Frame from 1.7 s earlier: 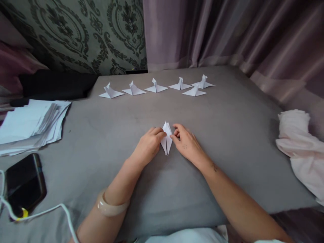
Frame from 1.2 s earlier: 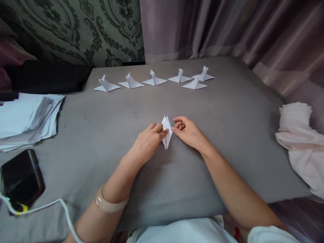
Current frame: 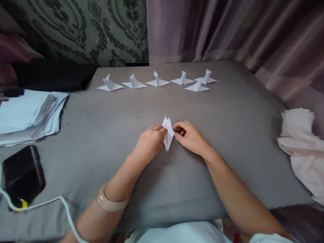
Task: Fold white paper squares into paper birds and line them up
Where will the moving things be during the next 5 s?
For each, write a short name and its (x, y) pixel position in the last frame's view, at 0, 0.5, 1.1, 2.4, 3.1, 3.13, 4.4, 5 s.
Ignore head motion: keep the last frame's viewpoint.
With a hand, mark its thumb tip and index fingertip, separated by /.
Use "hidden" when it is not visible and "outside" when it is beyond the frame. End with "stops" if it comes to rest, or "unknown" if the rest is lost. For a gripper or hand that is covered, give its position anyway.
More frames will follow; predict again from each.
white folded paper bird: (168, 134) (167, 133) (168, 133) (168, 134) (171, 116) (172, 116) (163, 117) (158, 122)
left hand: (164, 135)/(166, 137) (163, 135)/(168, 135) (163, 135)/(167, 136) (160, 132)/(166, 130) (163, 127)/(166, 126) (164, 128)/(167, 127) (158, 119)/(158, 109) (152, 122)/(154, 119)
right hand: (175, 134)/(172, 132) (174, 131)/(173, 134) (174, 130)/(173, 133) (176, 133)/(175, 129) (183, 127)/(185, 115) (183, 128)/(184, 118) (167, 115)/(164, 113) (161, 119)/(159, 117)

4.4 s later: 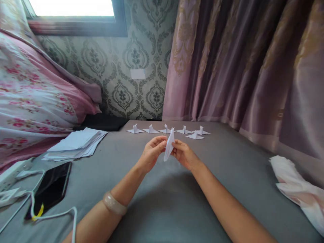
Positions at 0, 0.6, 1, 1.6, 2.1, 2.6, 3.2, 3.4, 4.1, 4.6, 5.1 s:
white folded paper bird: (170, 144) (166, 150) (162, 149) (162, 150) (163, 152) (163, 153) (158, 150) (159, 149) (161, 154) (164, 157) (163, 156)
left hand: (167, 142)/(167, 139) (163, 147)/(163, 147) (162, 149)/(160, 150) (162, 149)/(158, 144) (164, 149)/(162, 147) (164, 151)/(162, 152) (161, 147)/(160, 148) (160, 147)/(160, 148) (164, 150)/(164, 150) (167, 154)/(168, 154) (166, 153)/(167, 154)
right hand: (172, 142)/(170, 143) (168, 147)/(166, 147) (162, 148)/(162, 148) (161, 150)/(161, 147) (163, 150)/(164, 150) (163, 150)/(164, 152) (159, 154)/(159, 155) (160, 152)/(160, 152) (163, 147)/(166, 146) (166, 145)/(170, 145) (163, 149)/(165, 142)

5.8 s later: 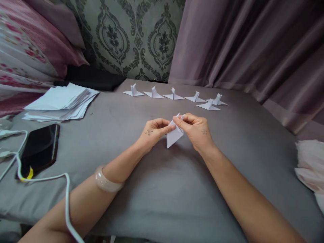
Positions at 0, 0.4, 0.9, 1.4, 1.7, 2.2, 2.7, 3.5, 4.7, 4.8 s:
left hand: (177, 126)/(174, 127) (170, 126)/(169, 128) (165, 133)/(166, 129) (167, 137)/(168, 138) (167, 134)/(166, 138) (168, 133)/(165, 138) (168, 133)/(165, 137) (168, 134)/(172, 134) (161, 145)/(165, 145) (161, 143)/(165, 145)
right hand: (173, 117)/(175, 122) (171, 126)/(172, 131) (175, 134)/(176, 130) (179, 139)/(177, 138) (177, 134)/(176, 137) (175, 133)/(177, 136) (174, 133)/(176, 135) (175, 133)/(178, 135) (180, 143)/(171, 133) (180, 142)/(172, 133)

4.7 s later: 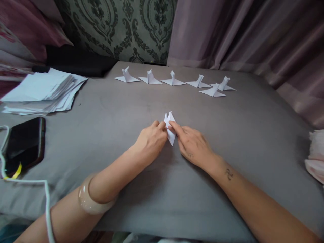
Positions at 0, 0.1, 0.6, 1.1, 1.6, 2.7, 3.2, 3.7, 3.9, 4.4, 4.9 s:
white folded paper bird: (171, 128) (170, 128) (171, 128) (176, 125) (170, 115) (176, 131) (174, 133) (174, 133) (176, 127) stops
left hand: (159, 138)/(163, 138) (159, 136)/(163, 137) (165, 126)/(163, 126) (175, 123)/(168, 122) (167, 116)/(166, 117) (176, 135)/(177, 132) (162, 131)/(173, 130) (167, 131)/(171, 133) (168, 128)/(170, 132) (168, 127)/(168, 130) (172, 126)/(166, 129)
right hand: (180, 136)/(169, 124) (180, 134)/(171, 124) (182, 127)/(178, 117) (178, 125)/(181, 113) (179, 123)/(184, 115) (185, 135)/(175, 128) (182, 137)/(174, 130) (186, 140)/(175, 131) (182, 140)/(176, 130) (180, 129)/(180, 124) (180, 130)/(180, 124)

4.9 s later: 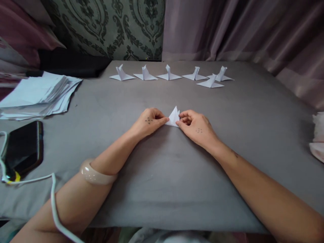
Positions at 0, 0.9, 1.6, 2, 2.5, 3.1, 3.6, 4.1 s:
white folded paper bird: (174, 118) (173, 118) (174, 119) (174, 118) (176, 117) (174, 119) (171, 124) (172, 126)
left hand: (170, 119)/(165, 123) (168, 120)/(165, 124) (167, 122)/(166, 121) (167, 123)/(171, 127) (165, 134)/(171, 130) (161, 125)/(164, 121) (165, 124)/(164, 119) (167, 124)/(170, 127)
right hand: (178, 122)/(178, 117) (178, 123)/(178, 118) (179, 123)/(179, 116) (181, 124)/(171, 121) (180, 140)/(173, 134) (180, 126)/(176, 117) (185, 133)/(176, 134) (177, 127)/(175, 125)

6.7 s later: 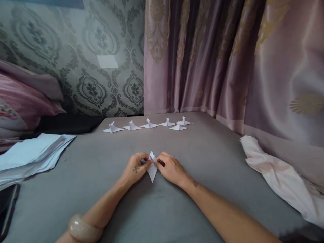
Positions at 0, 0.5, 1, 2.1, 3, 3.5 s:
right hand: (155, 162)/(156, 165) (156, 165)/(156, 165) (155, 162)/(155, 162) (154, 163)/(156, 163) (151, 154)/(153, 161) (150, 155)/(155, 161)

